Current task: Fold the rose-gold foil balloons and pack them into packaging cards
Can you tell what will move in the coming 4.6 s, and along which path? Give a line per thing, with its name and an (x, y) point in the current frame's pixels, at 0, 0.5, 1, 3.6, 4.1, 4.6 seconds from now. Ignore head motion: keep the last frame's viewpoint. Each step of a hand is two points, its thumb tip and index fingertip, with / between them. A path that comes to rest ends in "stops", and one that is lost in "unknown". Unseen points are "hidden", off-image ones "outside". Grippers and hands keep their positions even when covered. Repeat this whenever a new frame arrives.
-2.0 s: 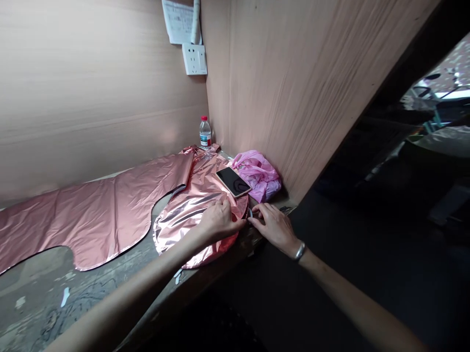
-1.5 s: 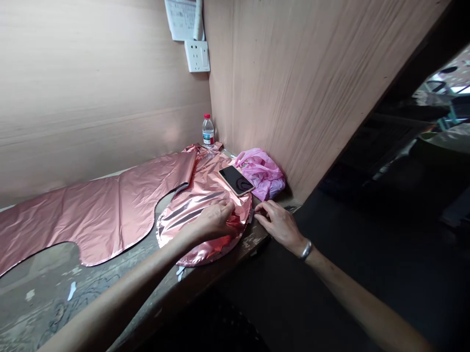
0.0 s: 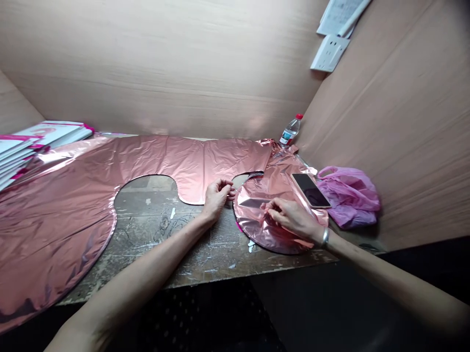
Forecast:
left hand: (232, 186)/(231, 185) (231, 186)/(231, 184) (238, 186)/(235, 192) (250, 214)/(257, 203) (250, 216)/(247, 221) (250, 215)/(251, 216)
right hand: (268, 211)/(268, 213) (264, 216)/(262, 218) (270, 209)/(271, 213) (277, 195)/(272, 196) (287, 190)/(285, 191) (283, 194)/(279, 193)

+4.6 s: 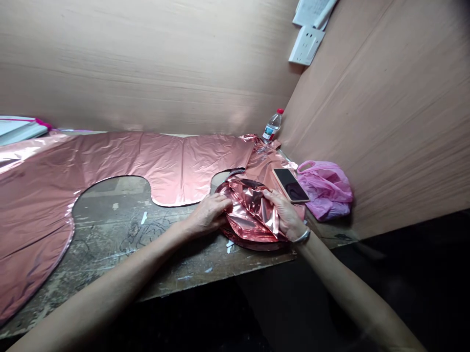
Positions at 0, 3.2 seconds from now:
black-screen smartphone: (291, 185) (300, 181)
left hand: (230, 214)/(230, 215) (249, 186)/(253, 185)
right hand: (261, 191)/(258, 189) (301, 176)/(297, 177)

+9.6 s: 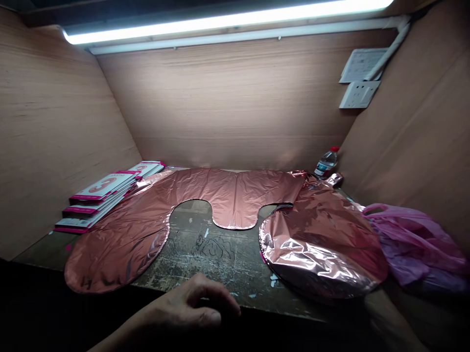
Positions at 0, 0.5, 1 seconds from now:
left hand: (224, 323)/(239, 315) (275, 290)/(267, 237) (264, 226)/(262, 216)

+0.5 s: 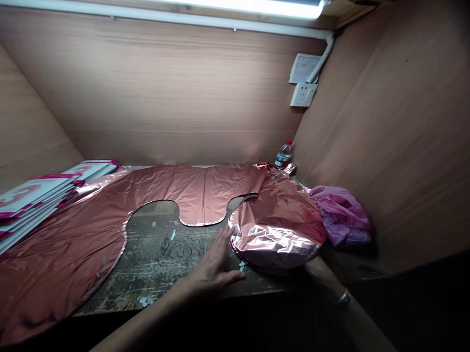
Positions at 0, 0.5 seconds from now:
left hand: (242, 275)/(234, 228) (231, 218)/(229, 209)

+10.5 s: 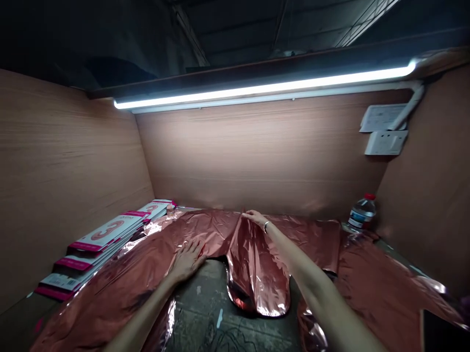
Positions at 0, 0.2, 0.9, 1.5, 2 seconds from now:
rose-gold number 3 foil balloon: (253, 254) (253, 254) (252, 249) (248, 249) (242, 242)
left hand: (205, 255)/(204, 243) (205, 255)/(204, 243) (199, 249)/(201, 242) stops

